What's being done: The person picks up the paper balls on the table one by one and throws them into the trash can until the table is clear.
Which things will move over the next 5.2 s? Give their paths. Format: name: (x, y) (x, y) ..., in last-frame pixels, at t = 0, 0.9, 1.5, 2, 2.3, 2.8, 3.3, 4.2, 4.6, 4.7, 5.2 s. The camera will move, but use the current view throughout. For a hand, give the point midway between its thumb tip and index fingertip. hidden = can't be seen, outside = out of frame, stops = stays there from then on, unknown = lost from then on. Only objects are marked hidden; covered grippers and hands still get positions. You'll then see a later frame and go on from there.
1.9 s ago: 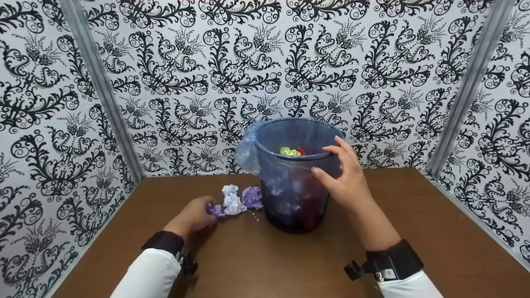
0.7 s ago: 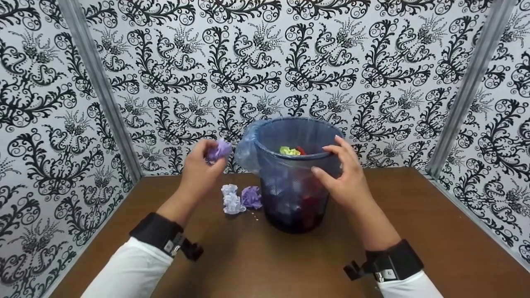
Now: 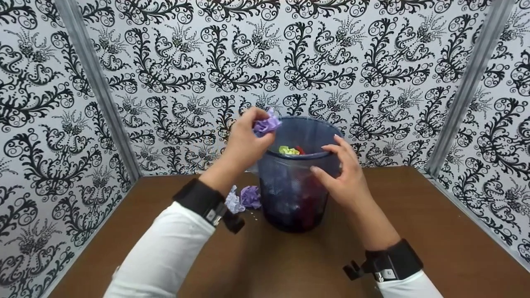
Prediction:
purple paper ball: (267, 123) (283, 134) hidden hidden hidden hidden hidden hidden hidden hidden hidden
white paper ball: (235, 205) (235, 205) (235, 205) (235, 205) (235, 205) (235, 204) (229, 207) (220, 162) (234, 133) (246, 128) (277, 124)
left hand: (274, 129) (286, 140) (264, 121) (234, 162) (236, 188) (237, 207) (233, 210) (228, 165) (242, 136) (253, 131) (284, 128)

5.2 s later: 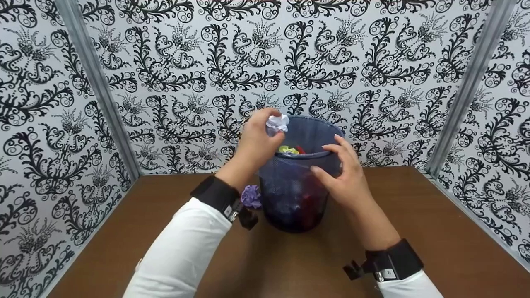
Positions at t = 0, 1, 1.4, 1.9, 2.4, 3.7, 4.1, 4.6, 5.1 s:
white paper ball: (277, 123) (284, 132) hidden hidden hidden hidden hidden hidden hidden
small white paper ball: (224, 193) (224, 193) (224, 193) (224, 193) (224, 193) (216, 165) (240, 127) (283, 130) (285, 134)
left hand: (284, 127) (291, 135) (287, 128) (241, 127) (228, 177) (227, 166) (255, 126) (292, 131) (294, 136)

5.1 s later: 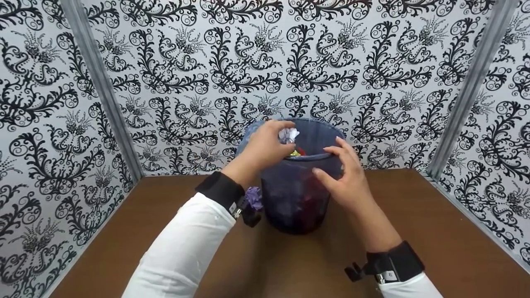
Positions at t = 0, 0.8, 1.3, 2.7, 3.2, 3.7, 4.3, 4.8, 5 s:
large purple paper ball: (254, 198) (254, 198) (254, 198) (247, 205) (234, 197) (227, 168) (248, 121) (281, 116) (284, 121)
left hand: (296, 137) (252, 129) (245, 168) (247, 210) (235, 203) (232, 175) (255, 127) (286, 120) (288, 124)

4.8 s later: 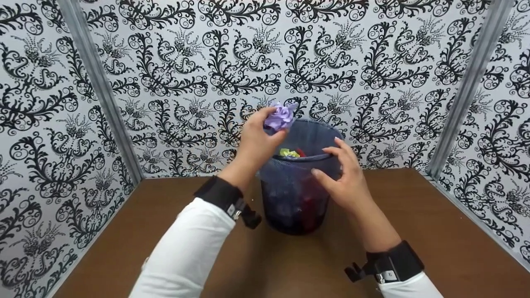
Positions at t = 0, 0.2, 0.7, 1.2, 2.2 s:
large purple paper ball: (279, 118) (282, 122) (286, 127) (298, 147) hidden

